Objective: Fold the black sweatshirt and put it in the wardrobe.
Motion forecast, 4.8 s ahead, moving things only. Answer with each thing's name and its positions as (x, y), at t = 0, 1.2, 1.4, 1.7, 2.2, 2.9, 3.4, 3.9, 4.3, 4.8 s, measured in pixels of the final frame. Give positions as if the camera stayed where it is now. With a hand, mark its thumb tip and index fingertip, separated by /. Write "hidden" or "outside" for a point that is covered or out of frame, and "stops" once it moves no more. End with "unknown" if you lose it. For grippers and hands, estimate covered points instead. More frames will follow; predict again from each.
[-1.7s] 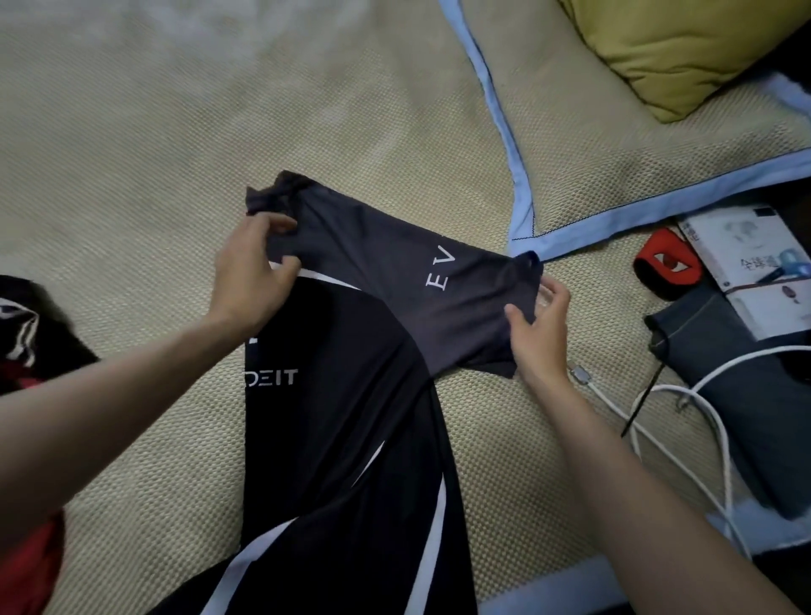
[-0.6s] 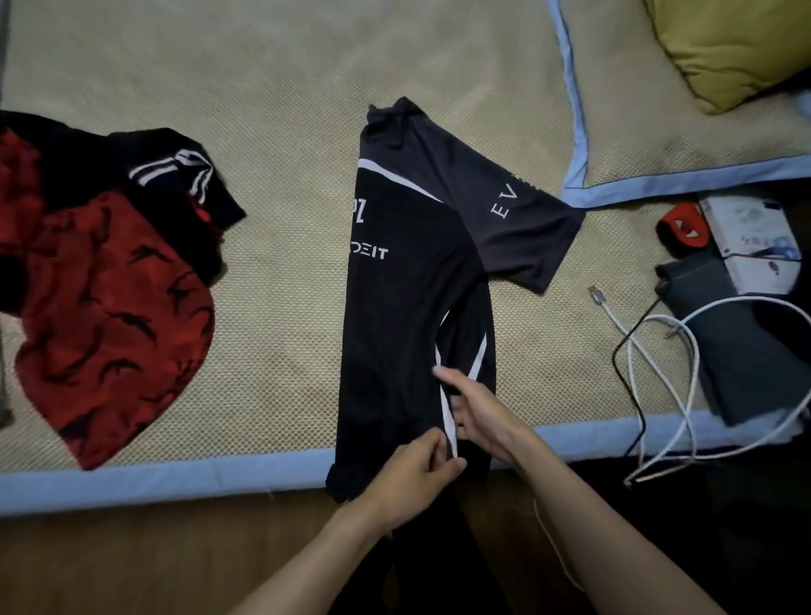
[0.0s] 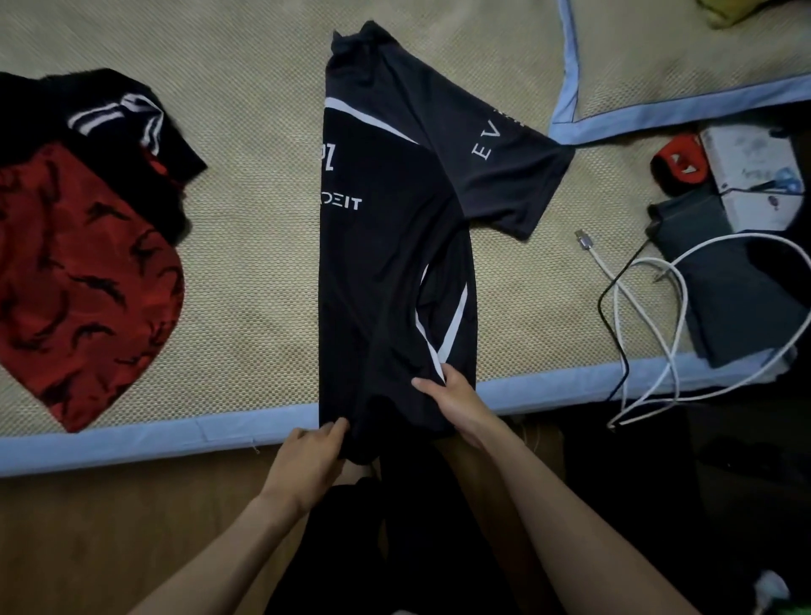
black sports shirt with white stripes: (395, 254) (398, 251) (400, 255) (399, 272) (410, 245) (417, 236) (408, 248) (410, 237) (419, 227) (400, 231)
left hand: (339, 467)/(345, 441) (337, 507)/(318, 520) (397, 366)/(395, 359) (438, 270)/(441, 263) (458, 241)/(439, 224) (483, 199)/(483, 188) (456, 219)/(460, 200) (454, 154)/(449, 111) (475, 146)/(475, 112) (358, 73)/(333, 64)
right hand: (412, 379)/(413, 367) (460, 447)/(457, 453) (435, 368)/(444, 368) (435, 343)/(449, 337) (463, 352)/(469, 373) (478, 328)/(478, 338) (468, 303)/(475, 307) (526, 185)/(518, 187) (525, 140)/(534, 137) (472, 132)/(487, 122)

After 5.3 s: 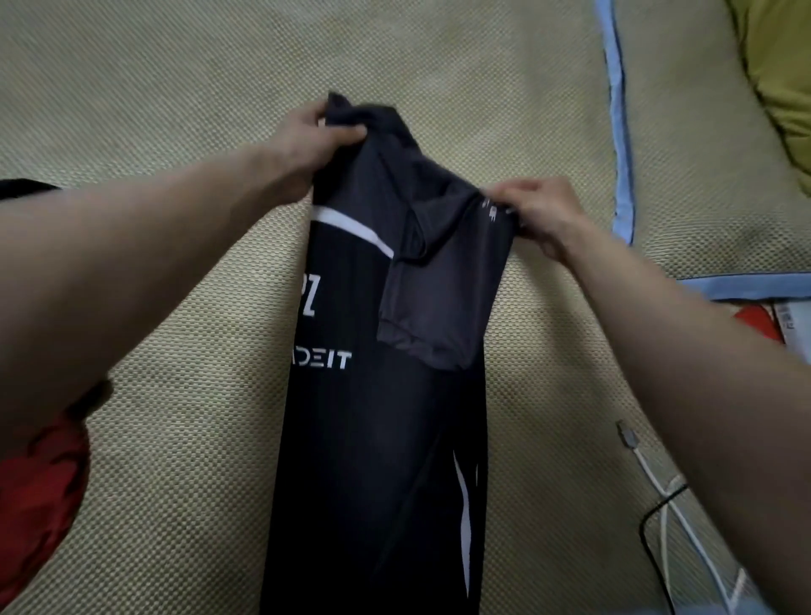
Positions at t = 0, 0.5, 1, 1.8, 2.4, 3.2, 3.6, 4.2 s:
black sports shirt with white stripes: (387, 393) (376, 358) (374, 463) (378, 543) (372, 595) hidden hidden hidden
left hand: (362, 135)/(359, 122) (298, 184)/(288, 154) (276, 428)/(295, 383) outside/(293, 610) (297, 588)/(282, 563) unknown
right hand: (473, 192)/(488, 195) (499, 243)/(494, 183) (462, 411)/(466, 372) outside (440, 592)/(458, 545) unknown

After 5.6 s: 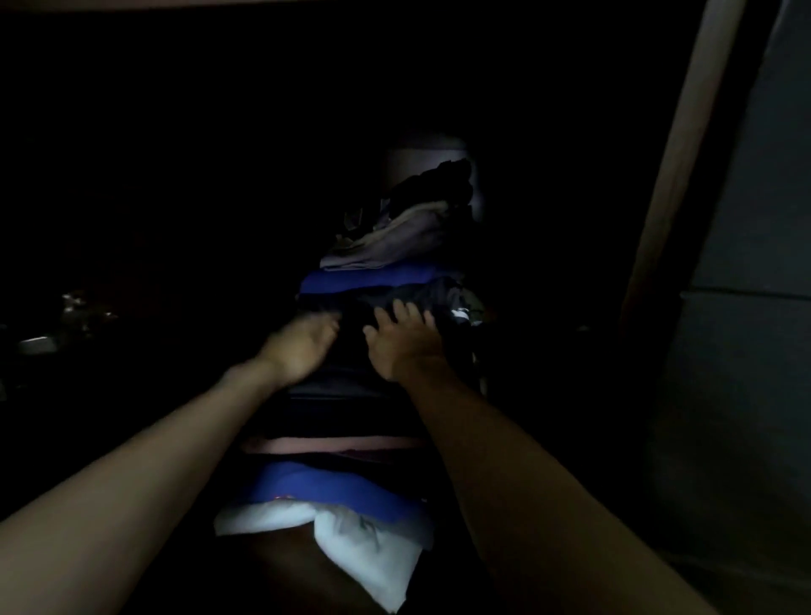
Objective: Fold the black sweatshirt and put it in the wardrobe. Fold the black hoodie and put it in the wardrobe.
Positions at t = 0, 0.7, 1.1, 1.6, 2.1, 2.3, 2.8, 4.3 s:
left hand: (328, 322)/(330, 310) outside unknown
right hand: (369, 326)/(380, 305) outside unknown

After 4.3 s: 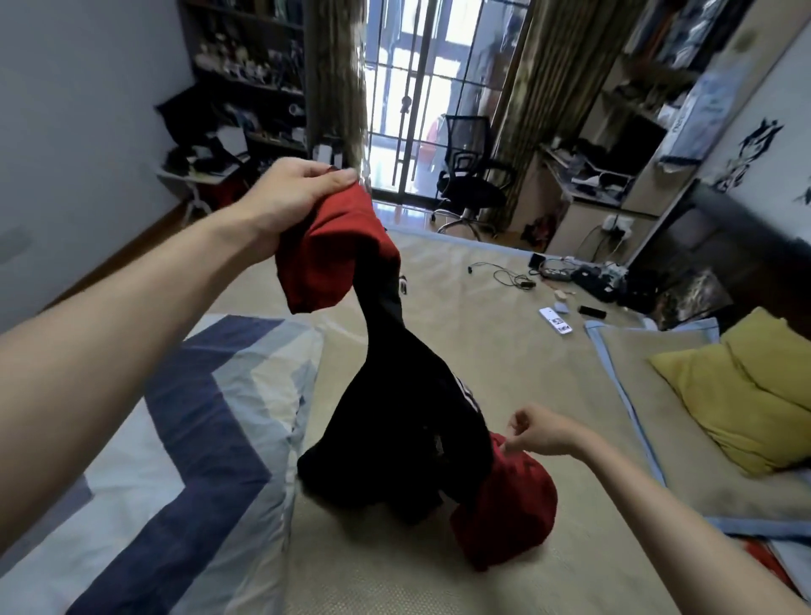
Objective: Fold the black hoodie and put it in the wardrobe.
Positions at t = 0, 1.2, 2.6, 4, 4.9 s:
black hoodie with red hood and sleeves: (399, 418) (445, 432) (382, 386) (494, 503) (436, 560)
left hand: (356, 172)/(360, 192) (317, 277)/(295, 265) (441, 240)/(435, 254) outside/(586, 540) (451, 427)/(445, 432)
right hand: (500, 453)/(513, 442) (520, 307)/(525, 335) (643, 362)/(633, 324) unknown

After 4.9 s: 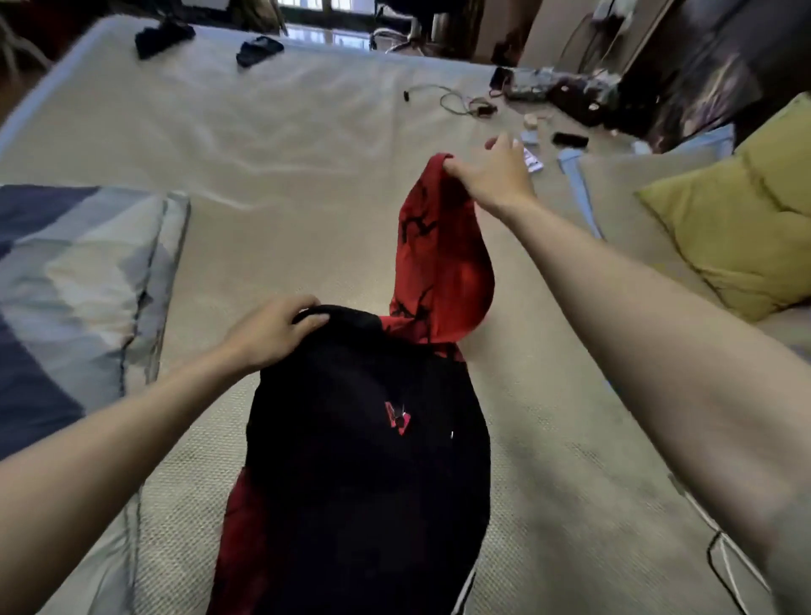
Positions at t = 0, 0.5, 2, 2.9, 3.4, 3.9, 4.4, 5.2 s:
black hoodie with red hood and sleeves: (367, 457) (369, 456) (362, 417) (375, 439) (365, 442) (356, 454) (354, 424) (396, 421)
left hand: (325, 314)/(321, 323) (309, 339)/(313, 347) (406, 384)/(397, 356) (405, 388)/(395, 362) (406, 387)/(396, 360) (403, 390)/(395, 363) (517, 444)/(515, 407) (532, 463)/(555, 431)
right hand: (445, 161)/(488, 156) (412, 339)/(425, 344) (496, 454)/(478, 442) (563, 507)/(564, 521) (602, 515)/(616, 547) (569, 492)/(571, 493) (621, 538)/(622, 527) (635, 563)/(652, 581)

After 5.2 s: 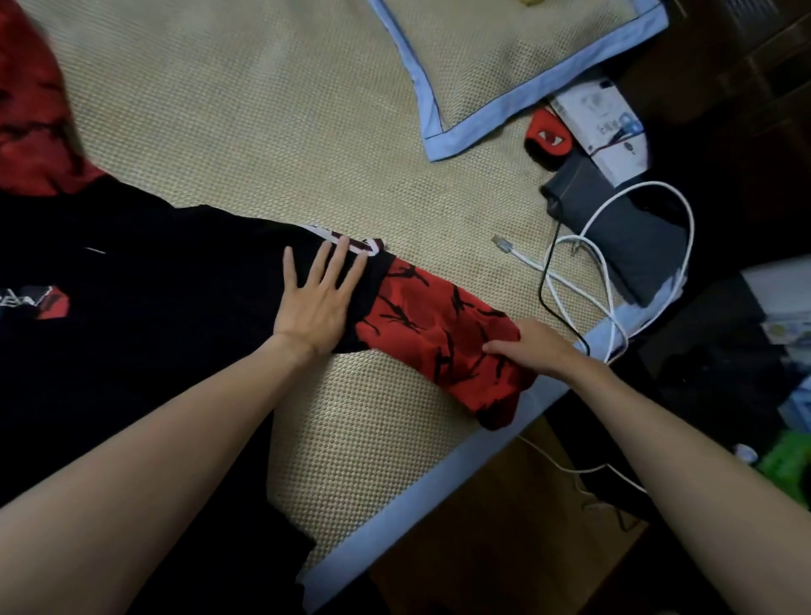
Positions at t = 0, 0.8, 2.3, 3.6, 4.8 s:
black hoodie with red hood and sleeves: (101, 355) (106, 350) (16, 471) outside outside
left hand: (347, 301)/(356, 248) (381, 309)/(361, 250) outside outside outside
right hand: (480, 346)/(498, 355) (522, 371)/(540, 379) outside outside outside

